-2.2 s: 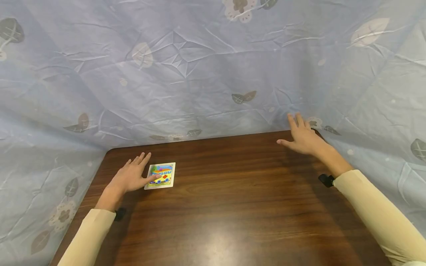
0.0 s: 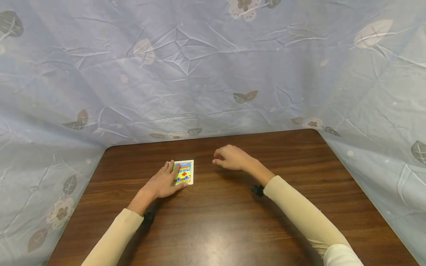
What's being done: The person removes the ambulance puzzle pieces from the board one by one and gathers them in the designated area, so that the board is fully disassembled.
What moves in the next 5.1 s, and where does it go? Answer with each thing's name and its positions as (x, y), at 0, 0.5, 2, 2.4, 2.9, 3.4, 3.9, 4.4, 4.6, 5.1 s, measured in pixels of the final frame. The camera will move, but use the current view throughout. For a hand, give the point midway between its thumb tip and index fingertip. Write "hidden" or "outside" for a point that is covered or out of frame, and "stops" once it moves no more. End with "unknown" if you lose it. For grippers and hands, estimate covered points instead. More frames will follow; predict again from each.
right hand: (213, 160) (200, 163) (189, 167) (189, 168) (188, 167) stops

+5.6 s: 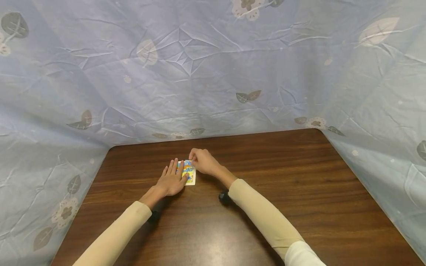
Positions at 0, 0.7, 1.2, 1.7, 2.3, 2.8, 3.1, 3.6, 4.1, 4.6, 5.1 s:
blue and orange corner puzzle piece: (188, 163) (211, 151) (236, 151) (252, 154) (266, 157) stops
right hand: (191, 162) (212, 148) (237, 148) (253, 150) (266, 153) (268, 153) (267, 153) (267, 153) (267, 154) (267, 153) (241, 141)

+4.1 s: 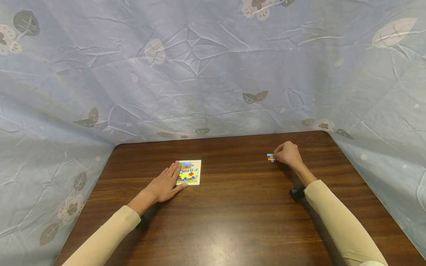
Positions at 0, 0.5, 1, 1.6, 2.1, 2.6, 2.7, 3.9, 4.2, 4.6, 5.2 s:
right hand: (273, 156) (273, 154) (246, 142) (207, 154) (192, 160) (190, 164) stops

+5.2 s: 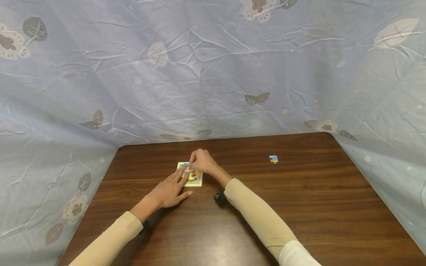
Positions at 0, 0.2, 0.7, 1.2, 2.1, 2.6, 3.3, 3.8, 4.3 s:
blue and red edge puzzle piece: (188, 165) (186, 162) (198, 157) (215, 154) (247, 157) (257, 157) stops
right hand: (190, 166) (189, 162) (201, 155) (217, 153) (249, 155) (259, 156) stops

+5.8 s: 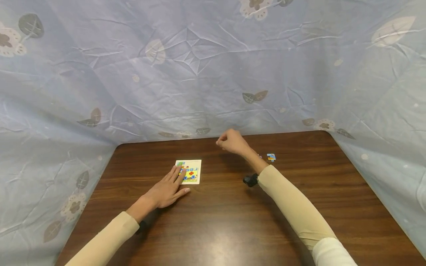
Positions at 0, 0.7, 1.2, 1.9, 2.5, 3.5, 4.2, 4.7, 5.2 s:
green corner puzzle piece: (181, 164) (181, 164) (181, 164) (181, 164) (181, 164) (181, 164) (179, 161) (183, 157) (194, 152)
right hand: (216, 144) (192, 156) (186, 162) (183, 165) (183, 164) (183, 162) (181, 159) (184, 154) (196, 149)

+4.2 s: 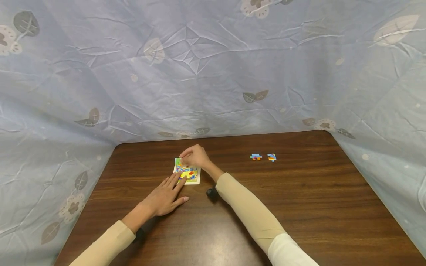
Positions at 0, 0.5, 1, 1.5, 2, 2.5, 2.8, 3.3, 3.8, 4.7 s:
green corner puzzle piece: (179, 162) (182, 158) (194, 152) (212, 150) (229, 151) (236, 153) (239, 154) (240, 156) stops
right hand: (181, 160) (184, 155) (196, 149) (214, 147) (231, 148) (238, 150) (240, 151) (241, 154) (241, 155) (238, 146)

